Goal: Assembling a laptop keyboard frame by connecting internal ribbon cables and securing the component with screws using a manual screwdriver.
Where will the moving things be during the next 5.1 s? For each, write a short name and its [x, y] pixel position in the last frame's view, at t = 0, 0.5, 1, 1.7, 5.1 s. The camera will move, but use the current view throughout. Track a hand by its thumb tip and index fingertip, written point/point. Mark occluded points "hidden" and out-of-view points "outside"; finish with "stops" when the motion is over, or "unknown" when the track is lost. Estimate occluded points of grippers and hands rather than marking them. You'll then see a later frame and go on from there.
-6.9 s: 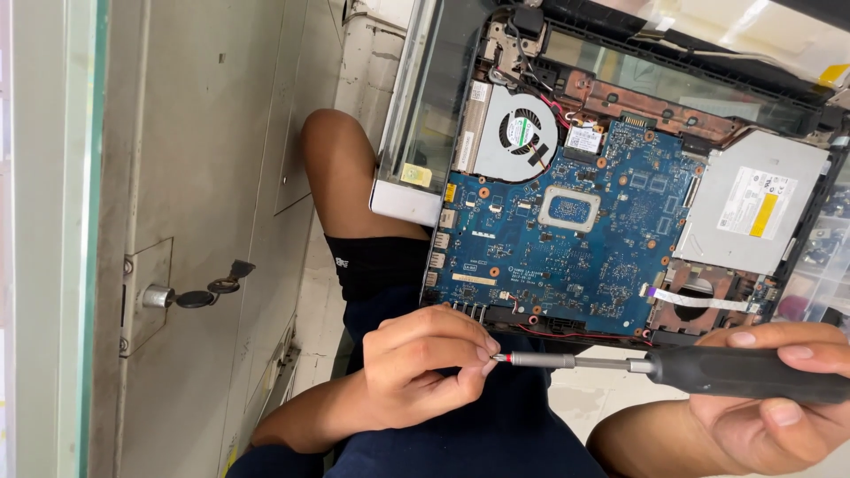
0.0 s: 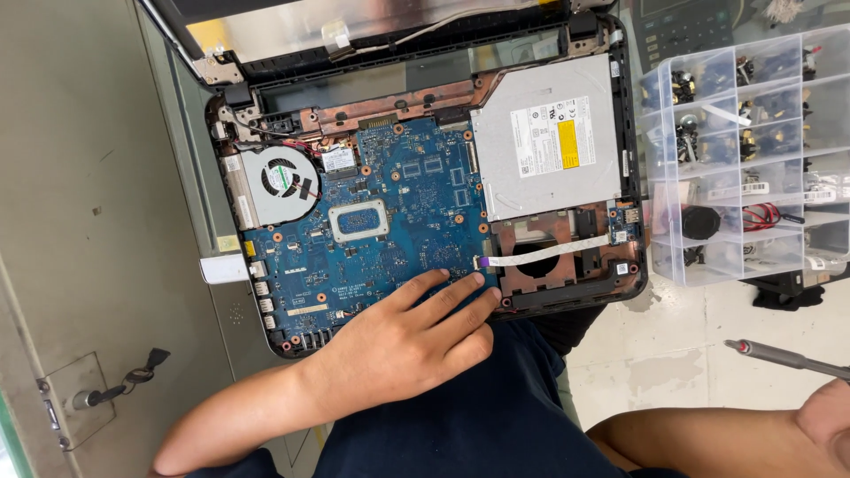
black-handled screwdriver: hidden hidden [787, 349] outside hidden
clear plastic compartment box: [750, 159] [750, 159] [750, 159] [750, 159] [815, 144]
left hand: [481, 337]/[477, 335] [472, 345]/[464, 342] [478, 371]/[486, 367] [537, 347]/[534, 328] unknown

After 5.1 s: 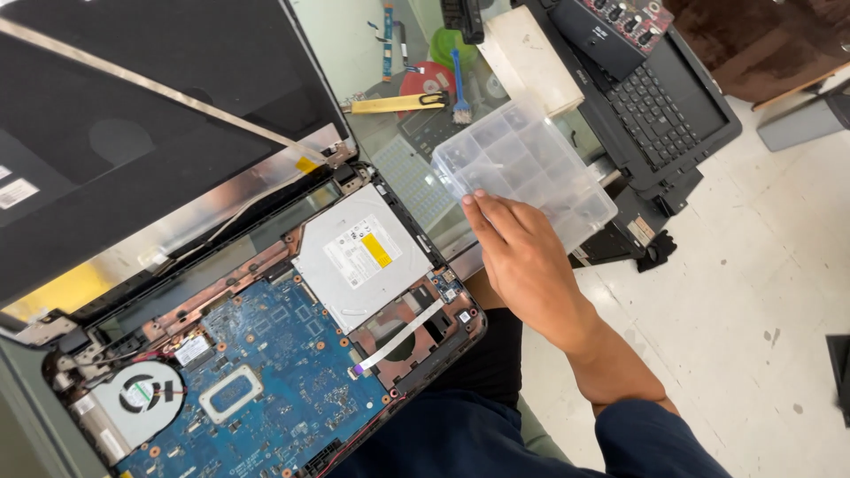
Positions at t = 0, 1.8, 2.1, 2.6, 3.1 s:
clear plastic compartment box: [527, 179] [498, 209] stops
narrow circuit board strip: [388, 42] [372, 195] [422, 259] [571, 240] [395, 459]
right hand: [484, 231]/[461, 202] [408, 210]/[394, 158] [455, 261]/[459, 208] [589, 248]/[619, 209] [424, 415]/[398, 401]

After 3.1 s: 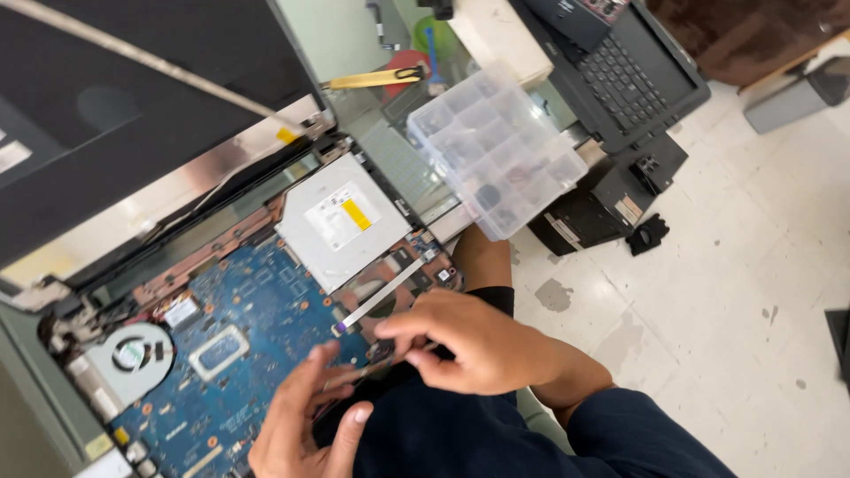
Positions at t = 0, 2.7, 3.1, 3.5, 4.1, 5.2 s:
black Dell laptop: [232, 272] [228, 291] [272, 294] [292, 301] [286, 313] outside
narrow circuit board strip: [372, 368] hidden outside outside outside outside
left hand: [363, 398]/[321, 346] outside [271, 477]/outside [268, 464]/outside outside outside
right hand: [407, 351]/[379, 330] [210, 85]/[205, 59] [336, 271]/[323, 265] [378, 355]/[357, 365] [438, 304]/[437, 274] outside

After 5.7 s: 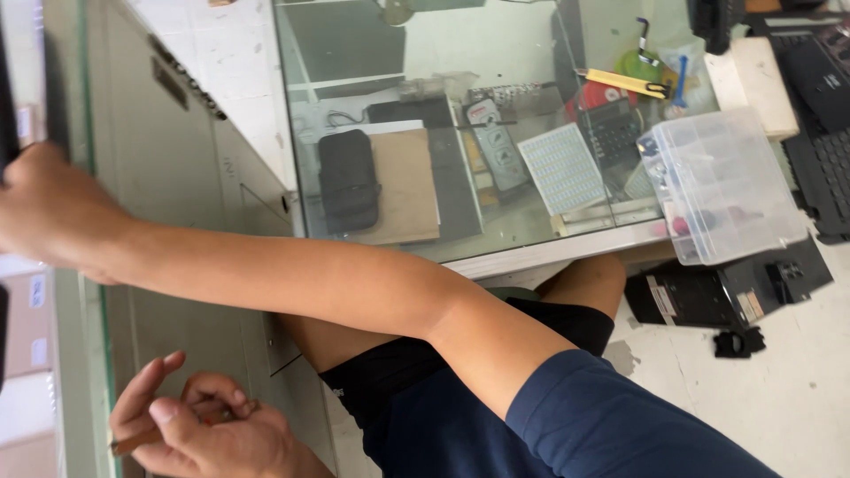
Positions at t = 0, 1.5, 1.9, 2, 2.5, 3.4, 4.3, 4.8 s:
narrow circuit board strip: [173, 428] [583, 99] [604, 91] [592, 97] [573, 101] [787, 68] [759, 72] [759, 72]
black audio mixer with knobs: [821, 73] hidden [813, 97] [827, 99] hidden hidden hidden hidden
black Dell screen bezel: [817, 153] [817, 153] [817, 153] [817, 153] [817, 153] [817, 153] [833, 129] outside
black laptop keyboard: [834, 170] [834, 170] [834, 170] [834, 170] [834, 170] [834, 170] [843, 126] outside
left hand: [153, 397]/[165, 375] [615, 111]/[613, 101] [640, 98]/[634, 97] [626, 102]/[625, 97] [614, 99]/[599, 89] [799, 64]/[811, 62] [805, 205]/outside outside

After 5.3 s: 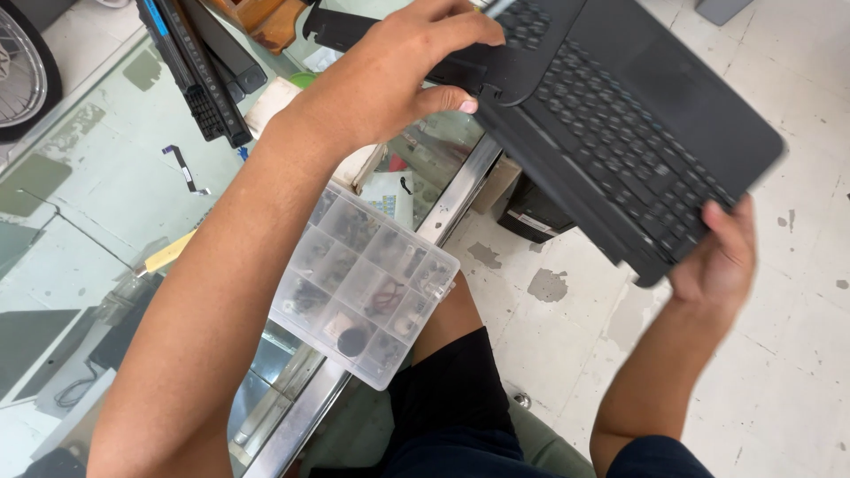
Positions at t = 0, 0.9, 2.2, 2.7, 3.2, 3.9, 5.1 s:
black Dell screen bezel: [445, 33] [413, 142] [297, 206] stops
laptop palmrest frame: [631, 126] [665, 196] outside outside outside outside outside
black laptop keyboard: [611, 143] [641, 247] outside [118, 426] [87, 357] outside [29, 435]
left hand: [472, 104]/[495, 51] [386, 106]/[412, 80] outside outside outside outside outside
right hand: [703, 206]/[723, 163] [827, 352]/[831, 259] [197, 402]/[156, 334] [204, 303]/[169, 260] [301, 295]/[293, 234] [235, 358]/[242, 314] [223, 416]/[193, 402]

